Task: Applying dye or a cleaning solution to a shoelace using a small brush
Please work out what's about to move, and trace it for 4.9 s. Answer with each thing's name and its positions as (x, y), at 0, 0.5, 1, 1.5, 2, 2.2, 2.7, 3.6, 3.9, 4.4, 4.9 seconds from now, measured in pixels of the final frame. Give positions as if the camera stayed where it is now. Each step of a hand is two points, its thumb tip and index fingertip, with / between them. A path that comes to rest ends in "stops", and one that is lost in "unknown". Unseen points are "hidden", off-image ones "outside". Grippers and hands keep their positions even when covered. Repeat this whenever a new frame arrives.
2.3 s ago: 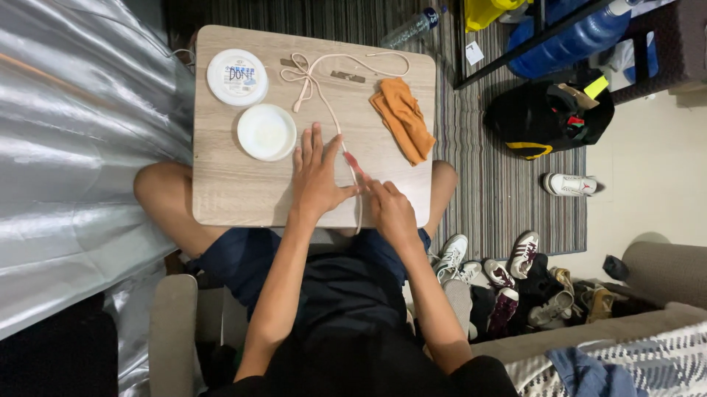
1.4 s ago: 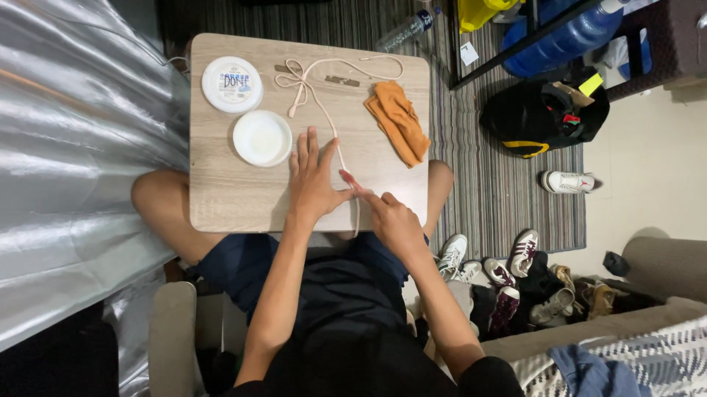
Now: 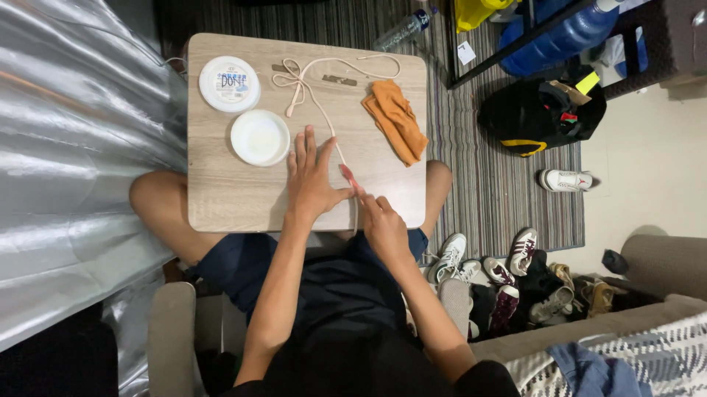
right hand: (366, 206)/(360, 196) (367, 211)/(362, 201) (368, 208)/(361, 196) (367, 204)/(360, 193) (360, 194)/(355, 180) (368, 213)/(362, 199) (366, 205)/(358, 193) (361, 192)/(358, 185) (366, 205)/(361, 195) (362, 195)/(359, 186) (361, 194)/(357, 184)

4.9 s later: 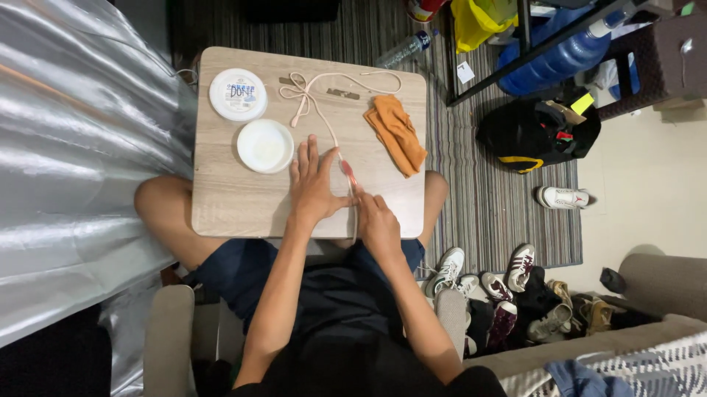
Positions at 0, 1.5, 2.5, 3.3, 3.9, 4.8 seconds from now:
red toothbrush: (352, 179) (361, 184) (362, 162) (364, 184) (362, 179) (361, 174)
right hand: (361, 202)/(358, 192) (381, 191)/(374, 190) (371, 163)/(386, 164) (378, 183)/(392, 183) (374, 175)/(388, 175) (376, 175)/(387, 178)

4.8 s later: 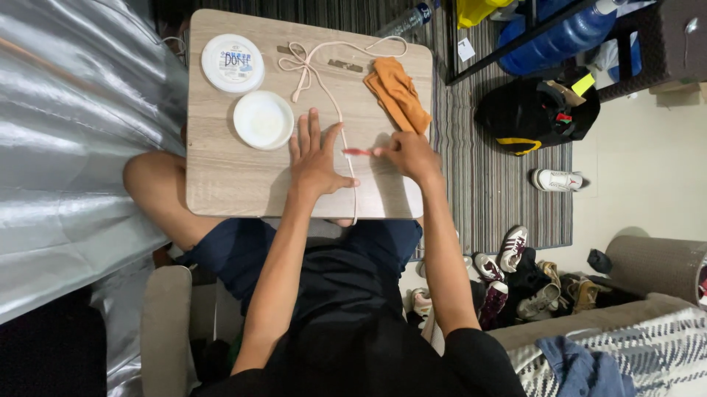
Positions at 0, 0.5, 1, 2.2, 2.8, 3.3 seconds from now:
red toothbrush: (363, 152) (361, 142) (361, 141) (353, 163) (353, 159) (352, 152)
right hand: (379, 154)/(390, 157) (377, 146)/(389, 149) (374, 145)/(385, 152) (358, 170)/(368, 183) (358, 167)/(365, 183) (358, 159)/(365, 174)

